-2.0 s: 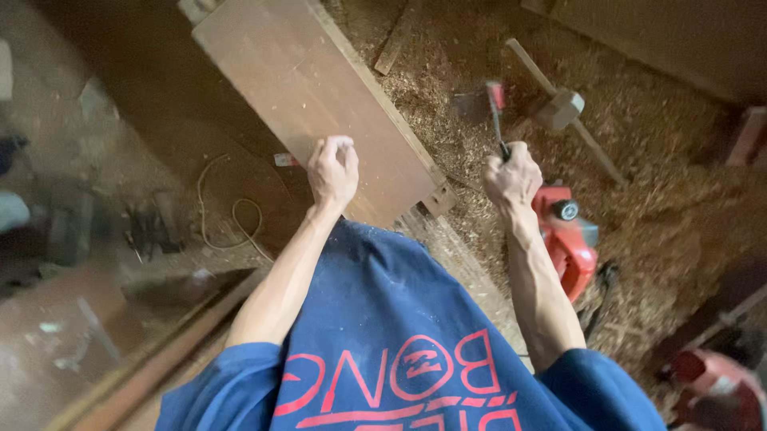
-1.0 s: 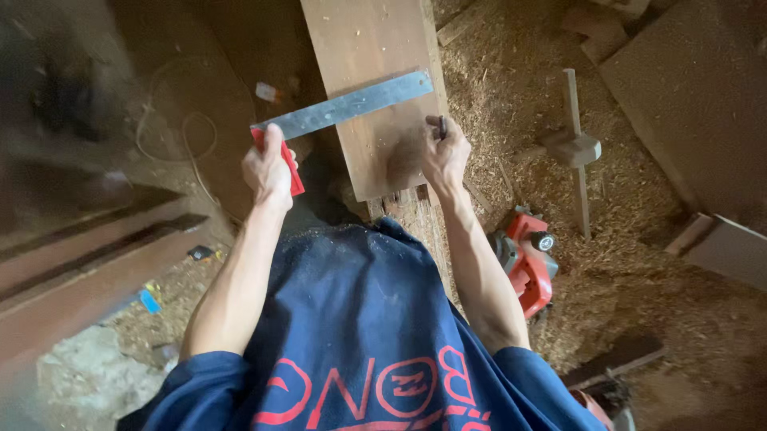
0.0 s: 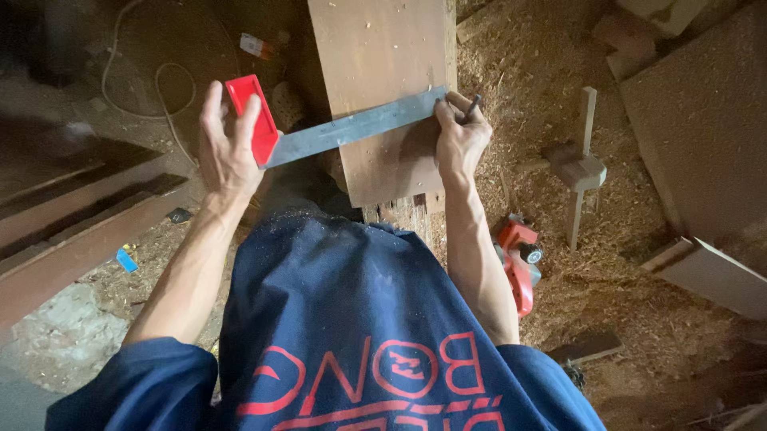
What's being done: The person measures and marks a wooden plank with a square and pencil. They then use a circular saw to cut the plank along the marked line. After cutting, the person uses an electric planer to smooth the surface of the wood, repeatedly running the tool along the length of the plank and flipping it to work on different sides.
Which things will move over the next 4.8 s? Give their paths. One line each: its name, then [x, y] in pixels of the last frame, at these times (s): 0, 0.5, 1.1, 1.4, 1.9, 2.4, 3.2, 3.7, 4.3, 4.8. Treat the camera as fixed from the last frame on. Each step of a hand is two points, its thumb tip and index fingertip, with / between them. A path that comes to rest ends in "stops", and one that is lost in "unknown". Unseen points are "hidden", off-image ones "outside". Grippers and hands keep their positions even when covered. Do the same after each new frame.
try square with red handle: [336, 132] [338, 129] [345, 129] [350, 129] [352, 156] [494, 25] stops
red electric planer: [518, 263] [518, 263] [518, 263] [518, 263] [518, 263] [518, 263] [466, 282] [507, 264] stops
wooden saw guide fence with metal rod: [587, 351] [587, 351] [587, 351] [587, 351] [587, 351] [587, 351] [587, 351] [587, 351] [587, 351] [528, 410]
left hand: [267, 123]/[258, 100] [251, 122]/[257, 91] [256, 118]/[263, 92] [262, 118]/[266, 93] [292, 114]/[313, 102] [373, 183]/[386, 159] [395, 231]/[405, 214] [394, 254]/[402, 245] [368, 273]/[377, 261] [356, 289]/[359, 278]
right hand: [444, 106]/[451, 94] [442, 107]/[446, 92] [443, 117]/[442, 102] [440, 119]/[443, 106] [405, 156]/[413, 158] [470, 141]/[517, 142] [489, 322]/[487, 319] [462, 334]/[461, 331] outside outside

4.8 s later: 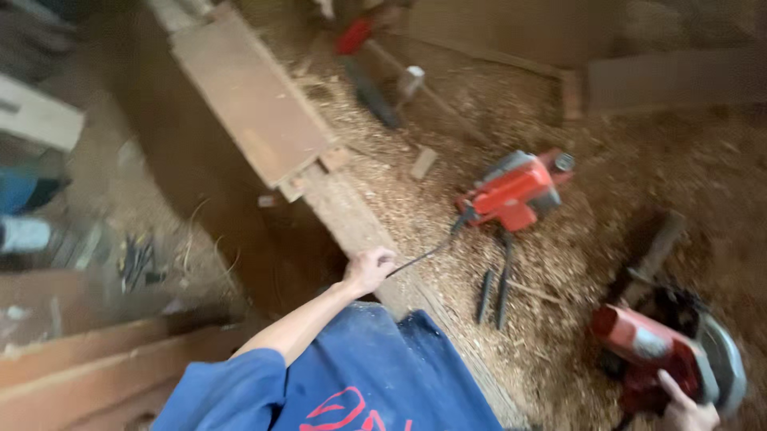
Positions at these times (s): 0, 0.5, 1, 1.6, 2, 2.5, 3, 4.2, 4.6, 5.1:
red and grey circular saw: [665, 353] [611, 352] [475, 286] [280, 180] [278, 174] [286, 176] [323, 172] [365, 163] [336, 136] [346, 141]
wooden saw guide fence with metal rod: [647, 257] [591, 264] [420, 189] [194, 131] [197, 137] [205, 135] [244, 137] [481, 66] stops
wide brown plank with tenons: [254, 98] [254, 98] [254, 98] [254, 98] [254, 98] [254, 98] [254, 98] [257, 83] [247, 87] [243, 80]
left hand: [391, 263]/[392, 257] [359, 251]/[361, 244] [327, 229]/[327, 221] [266, 149]/[255, 147] [259, 160]/[244, 164] [262, 162]/[250, 152] [278, 170]/[282, 141] [251, 116]/[228, 114] [243, 124]/[224, 142] [239, 122]/[220, 141]
right hand: [677, 385]/[699, 380] [638, 388]/[664, 379] [473, 315]/[489, 300] [265, 211]/[275, 178] [247, 202]/[251, 170] [260, 210]/[265, 177] [319, 210]/[336, 189] [347, 208]/[364, 186] [310, 185]/[317, 160] [299, 192]/[309, 177]

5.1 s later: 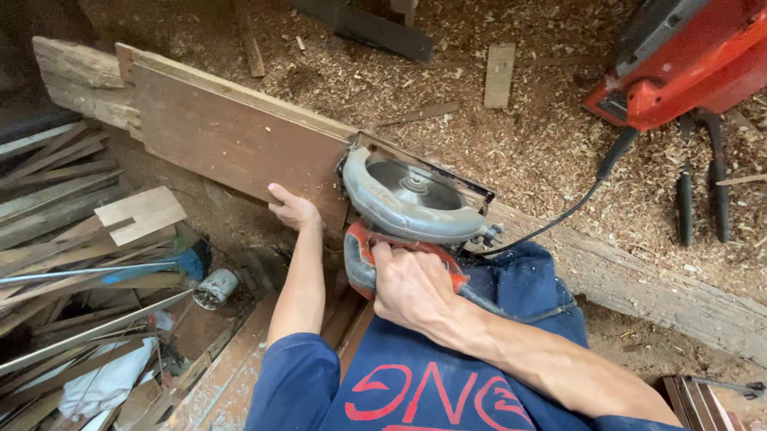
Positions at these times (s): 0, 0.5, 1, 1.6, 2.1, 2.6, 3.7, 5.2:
red and grey circular saw: [407, 215] [407, 215] [457, 227] [430, 247] [413, 251] [411, 204] [405, 199] [373, 179]
wide brown plank with tenons: [240, 134] [244, 140] [270, 148] [297, 151] [288, 155] [252, 141] [244, 135] [244, 126]
left hand: [272, 185]/[270, 205] [273, 189]/[271, 210] [288, 182]/[284, 199] [292, 184]/[287, 196] [289, 187]/[284, 202] [282, 182]/[282, 196] [273, 183]/[273, 201] [279, 180]/[281, 186]
right hand: [389, 282]/[386, 253] [390, 283]/[386, 259] [445, 276]/[444, 234] [431, 285]/[434, 249] [417, 293]/[419, 255] [395, 265]/[383, 230] [388, 267]/[385, 244] [361, 243]/[354, 218]

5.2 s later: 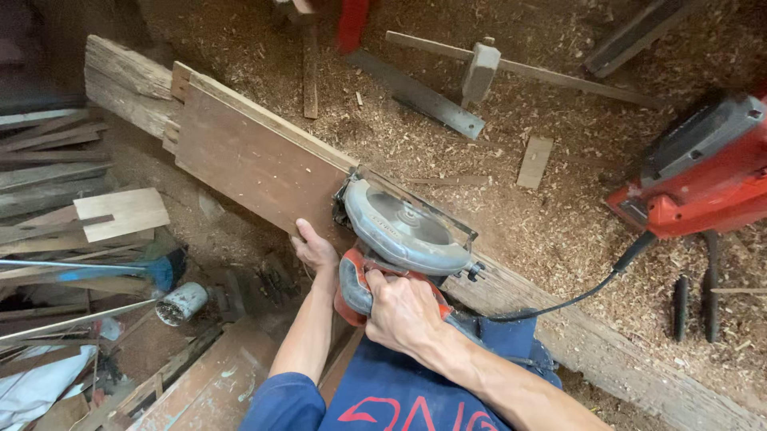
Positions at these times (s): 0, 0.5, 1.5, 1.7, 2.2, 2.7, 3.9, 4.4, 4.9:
red and grey circular saw: [398, 245] [386, 238] [376, 223] [364, 217] [355, 211] [338, 201] [296, 183] [287, 174] [271, 170]
wide brown plank with tenons: [270, 162] [263, 159] [269, 162] [255, 158] [254, 150] [261, 156] [267, 166] [270, 168] [281, 165]
left hand: [298, 220]/[297, 222] [296, 220]/[299, 220] [303, 227]/[322, 221] [297, 230]/[323, 219] [305, 231]/[335, 217] [332, 235]/[346, 228] [306, 234]/[321, 221] [310, 233]/[323, 219] [324, 234]/[327, 221]
right hand: [379, 307]/[375, 281] [370, 305]/[368, 278] [356, 285]/[352, 258] [335, 286]/[339, 258] [313, 276]/[329, 253] [310, 262]/[316, 239] [247, 241]/[272, 213] [237, 235]/[261, 206] [225, 229]/[246, 204]

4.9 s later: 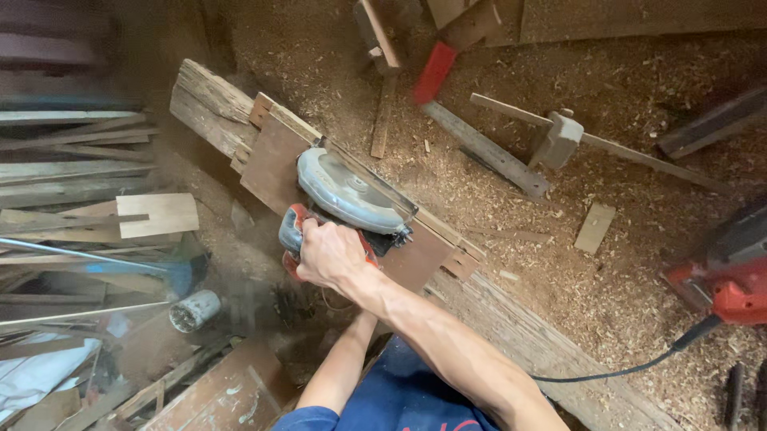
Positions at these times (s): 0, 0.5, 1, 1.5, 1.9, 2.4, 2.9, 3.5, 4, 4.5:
red and grey circular saw: [345, 206] [338, 192] [333, 184] [321, 171] [313, 171] [293, 166] [281, 162] [296, 173] [318, 172] [307, 165]
wide brown plank with tenons: [336, 194] [361, 194] [369, 192] [387, 211] [390, 214] [380, 206] [380, 205] [396, 213] [410, 226] [402, 214]
left hand: [369, 267]/[369, 253] [383, 258]/[362, 250] [395, 257]/[371, 249] [394, 257]/[363, 245] [394, 270]/[367, 258] [388, 265]/[360, 252] [390, 266]/[365, 256] [378, 247]/[363, 257] [391, 255]/[367, 263] [395, 257]/[369, 261]
right hand: [295, 257]/[315, 235] [287, 245]/[313, 219] [292, 234]/[310, 212] [288, 219]/[299, 200] [285, 219]/[292, 199] [269, 214]/[273, 197] [257, 213]/[263, 190] [277, 212]/[282, 190] [289, 215]/[297, 187] [282, 207]/[286, 191]

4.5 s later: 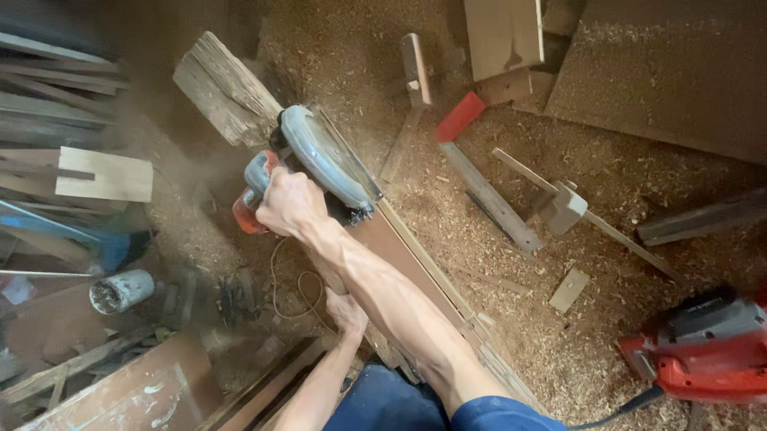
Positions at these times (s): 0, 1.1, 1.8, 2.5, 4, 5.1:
red and grey circular saw: [309, 170] [276, 155] [268, 162] outside outside outside
wide brown plank with tenons: [374, 239] [320, 261] [325, 280] [394, 363] [394, 363] [347, 286]
thin wooden offcut strip: hidden [411, 245] [411, 245] [411, 245] [411, 245] [436, 68]
left hand: [357, 278]/[328, 275] [360, 274]/[338, 280] [358, 273]/[335, 278] [396, 332]/[385, 321] [483, 405]/[475, 397] [365, 298]/[369, 295]
right hand: [273, 202]/[280, 187] [251, 179]/[252, 160] [254, 214]/[256, 179] outside outside/[572, 416] [448, 214]/[445, 228]

